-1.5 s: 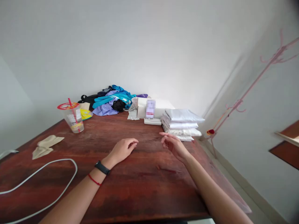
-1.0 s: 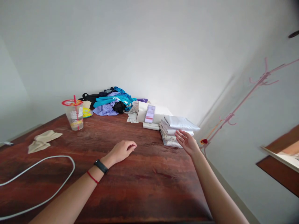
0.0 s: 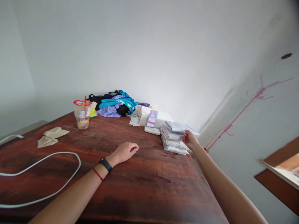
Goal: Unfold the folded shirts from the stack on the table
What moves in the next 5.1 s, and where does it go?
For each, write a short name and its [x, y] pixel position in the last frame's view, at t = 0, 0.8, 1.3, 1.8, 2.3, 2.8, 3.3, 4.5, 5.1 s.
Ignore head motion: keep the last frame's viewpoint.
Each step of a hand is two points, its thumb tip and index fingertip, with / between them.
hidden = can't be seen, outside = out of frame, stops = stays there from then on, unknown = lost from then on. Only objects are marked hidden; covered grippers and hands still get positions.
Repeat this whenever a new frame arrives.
pale blue-white collared shirt: [180, 128] [140, 138] [142, 149] [144, 151] [145, 150] [143, 151] [141, 152] [139, 173] [139, 173]
left hand: [137, 149]/[139, 151] [132, 134]/[139, 138] [133, 141]/[136, 138] unknown
right hand: [183, 131]/[185, 133] [153, 141]/[150, 145] [152, 151]/[150, 149] [152, 151]/[149, 148] [152, 151]/[150, 149] [152, 152]/[149, 150] [156, 147]/[154, 144] [152, 156]/[150, 153] [151, 156]/[149, 155]

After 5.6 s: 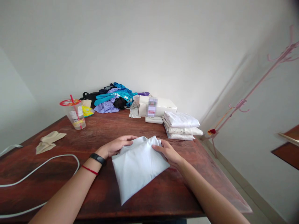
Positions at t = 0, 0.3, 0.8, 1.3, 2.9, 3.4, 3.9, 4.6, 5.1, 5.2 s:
pale blue-white collared shirt: [139, 166] [136, 152] [144, 167] [145, 168] [152, 178] [145, 181] [150, 181] stops
left hand: [136, 143]/[139, 138] [126, 132]/[126, 129] [126, 131]/[128, 131] [136, 151]/[137, 140] [113, 134]/[113, 132] [105, 129]/[104, 130] [133, 140]/[125, 145] [140, 137]/[141, 140] [135, 131]/[134, 128] [136, 131]/[134, 128]
right hand: [153, 145]/[151, 144] [169, 132]/[162, 141] [153, 144]/[152, 143] [153, 148]/[152, 151] [147, 161]/[146, 148] [143, 175]/[141, 167] [164, 134]/[165, 139] [153, 149]/[153, 151] [157, 145]/[157, 147] [162, 139]/[162, 142]

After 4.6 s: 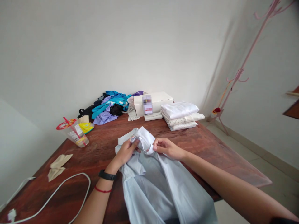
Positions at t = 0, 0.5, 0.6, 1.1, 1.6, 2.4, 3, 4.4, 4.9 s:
pale blue-white collared shirt: [159, 182] [158, 181] [158, 181] [158, 181] [158, 183] [157, 183] [158, 182] [157, 179] [154, 188]
left hand: [140, 140]/[142, 142] [134, 135]/[133, 132] [134, 135]/[134, 132] [140, 140]/[135, 142] [154, 155]/[153, 153] [148, 147]/[150, 146] [149, 152]/[151, 145] [142, 148]/[136, 157] [79, 199]/[73, 212]
right hand: [154, 148]/[156, 150] [157, 144]/[159, 145] [161, 137]/[163, 139] [162, 132]/[164, 134] [152, 155]/[153, 155] [153, 146]/[155, 145] [152, 149]/[151, 143] [156, 140]/[151, 145] [157, 138]/[152, 142]

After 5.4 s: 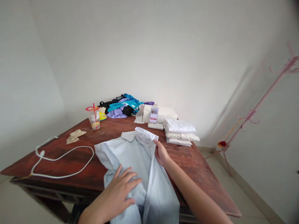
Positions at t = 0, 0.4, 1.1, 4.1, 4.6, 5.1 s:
pale blue-white collared shirt: [140, 174] [136, 176] [138, 175] hidden [150, 176] [141, 168]
left hand: [134, 200]/[143, 183] [123, 189]/[124, 194] [117, 167]/[114, 158] [142, 143]/[139, 136] [159, 155]/[152, 130] [140, 131]/[134, 121]
right hand: [153, 141]/[148, 141] [154, 141]/[148, 140] [173, 131]/[169, 127] unknown

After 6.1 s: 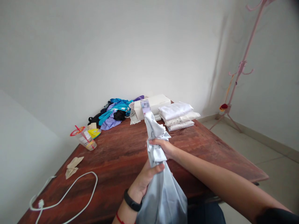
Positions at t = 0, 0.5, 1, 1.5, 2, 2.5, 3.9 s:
pale blue-white collared shirt: [161, 177] [157, 168] [146, 170] [144, 174] [114, 172] [115, 169] [105, 172]
left hand: [165, 164]/[162, 151] [161, 204]/[156, 175] [121, 209]/[119, 176] [151, 146]/[149, 141] [118, 123]/[108, 118] [134, 130]/[124, 122] [171, 111]/[173, 106]
right hand: [150, 142]/[148, 143] [155, 130]/[155, 130] [154, 131]/[156, 125] [139, 163]/[137, 150] [139, 175]/[135, 159] [141, 176]/[136, 164] [143, 173]/[133, 166]

